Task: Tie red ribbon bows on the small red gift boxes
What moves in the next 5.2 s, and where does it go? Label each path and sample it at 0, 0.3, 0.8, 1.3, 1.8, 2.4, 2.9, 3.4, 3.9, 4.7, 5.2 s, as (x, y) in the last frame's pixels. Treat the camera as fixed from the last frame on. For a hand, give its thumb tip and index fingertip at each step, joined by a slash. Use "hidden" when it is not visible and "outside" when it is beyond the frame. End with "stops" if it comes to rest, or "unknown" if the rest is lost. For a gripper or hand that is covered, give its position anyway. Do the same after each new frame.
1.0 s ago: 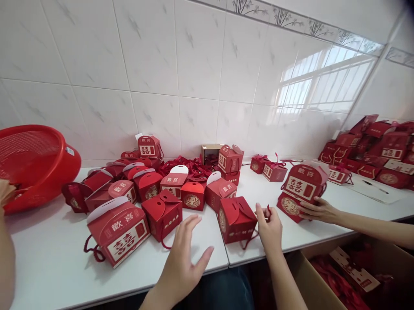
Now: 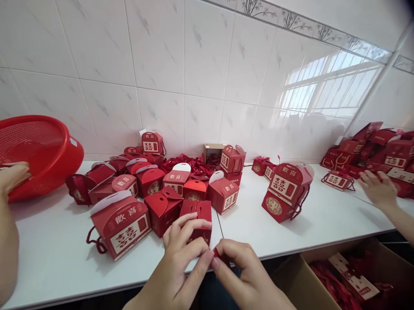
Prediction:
small red gift box: (196, 220) (196, 220) (196, 220) (196, 220) (198, 223) (200, 225) (196, 224) (194, 225) (193, 226) (199, 228) (207, 233)
red satin ribbon: (217, 253) (215, 269) (206, 273) (201, 260) (244, 238) (233, 232) (219, 226) (211, 211) (207, 213) (207, 212) (201, 209)
left hand: (209, 250)/(211, 264) (207, 257)/(210, 274) (210, 268)/(203, 279) (190, 248)/(189, 261) (191, 217)/(195, 210) (200, 211)/(201, 209) (198, 193)/(201, 196) (193, 200)/(195, 205) (202, 191)/(212, 195) (189, 211)/(188, 204) (189, 215)/(188, 205)
right hand: (212, 259)/(212, 269) (208, 280)/(205, 279) unknown

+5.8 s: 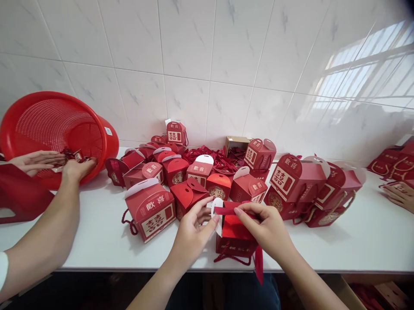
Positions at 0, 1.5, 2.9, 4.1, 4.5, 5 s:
small red gift box: (236, 234) (230, 228) stops
red satin ribbon: (228, 210) (239, 215) (234, 219) (238, 181) (246, 180) (239, 156)
left hand: (220, 216)/(216, 198) (210, 241)/(213, 235) (192, 217)/(190, 220) (227, 143)/(226, 148) (228, 141)/(225, 145) (241, 157)/(227, 152)
right hand: (235, 210)/(234, 218) (277, 217)/(259, 216) (275, 220)/(280, 217) (288, 156)/(284, 160) (280, 140)/(271, 148) (242, 156)/(235, 163)

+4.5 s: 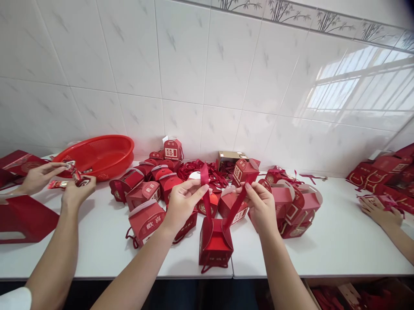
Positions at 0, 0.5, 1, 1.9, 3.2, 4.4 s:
red satin ribbon: (221, 215) (220, 196) (214, 202) (212, 234) (216, 242) (216, 240)
left hand: (209, 187)/(208, 186) (220, 196)/(211, 190) (210, 192)/(213, 186) (201, 232)/(196, 230) (208, 245)/(217, 240) (203, 232)/(201, 240)
right hand: (246, 185)/(242, 187) (221, 195)/(216, 198) (224, 206)/(212, 200) (234, 225)/(227, 217) (211, 242)/(212, 248) (234, 242)/(237, 243)

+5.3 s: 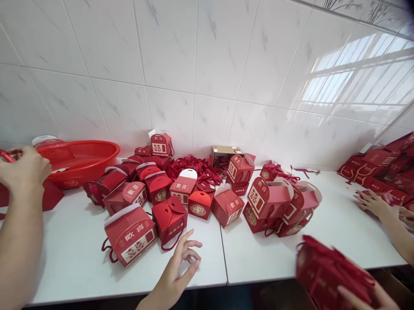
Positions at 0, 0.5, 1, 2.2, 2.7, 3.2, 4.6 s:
small red gift box: (330, 276) (319, 200) (319, 200) (319, 200) (319, 200) (319, 200) hidden
red satin ribbon: (333, 257) (326, 198) stops
small red gift box: (170, 219) (170, 219) (170, 219) (170, 219) (170, 219) (172, 217) (202, 271)
red satin ribbon: hidden hidden hidden (230, 281) hidden hidden (223, 275)
bunch of red ribbons: hidden (217, 175) (222, 155) (207, 290) outside outside outside
left hand: (196, 257)/(193, 232) (222, 168)/(219, 164) (226, 160)/(225, 159) outside unknown
right hand: (332, 282)/(335, 258) (308, 239)/(306, 235) unknown

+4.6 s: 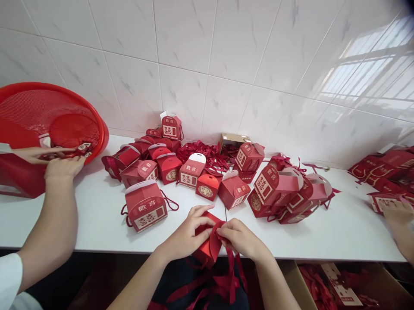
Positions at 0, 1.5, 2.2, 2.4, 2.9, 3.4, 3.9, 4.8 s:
red satin ribbon: (228, 245) (205, 239) (212, 230) (220, 230) (214, 225) (208, 223) (210, 222) (216, 208)
left hand: (210, 230)/(216, 230) (191, 221)/(190, 214) (176, 222)/(178, 224) (199, 218)/(196, 223) (185, 222)/(181, 228) (183, 220)/(182, 212) (166, 204)/(165, 209) (210, 184)/(206, 196)
right hand: (219, 230)/(225, 247) (199, 217)/(197, 222) (232, 236)/(230, 227) (225, 234)/(223, 228) (240, 224)/(243, 230) (243, 226)/(235, 228) (258, 218)/(253, 214) (237, 187)/(229, 189)

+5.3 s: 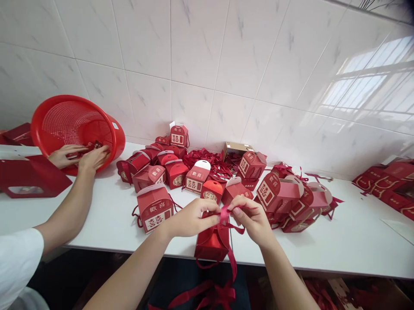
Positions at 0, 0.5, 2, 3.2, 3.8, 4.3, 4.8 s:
small red gift box: (212, 241) (212, 241) (213, 239) (211, 238) (216, 235) (338, 237) (346, 224)
red satin ribbon: (224, 215) (220, 208) (216, 227) (212, 228) (217, 225) (348, 228) (353, 217)
bunch of red ribbons: (210, 294) (210, 294) (210, 294) (210, 294) (210, 294) (223, 284) (221, 289)
left hand: (224, 214)/(224, 225) (205, 216)/(207, 208) (206, 233)/(217, 234) (200, 222)/(201, 233) (198, 224)/(200, 218) (199, 301)/(203, 291) (199, 299)/(201, 306)
right hand: (232, 208)/(226, 211) (254, 215)/(244, 210) (215, 233)/(211, 238) (229, 234)/(229, 234) (224, 262)/(231, 217) (334, 239)/(386, 250) (213, 283)/(211, 270)

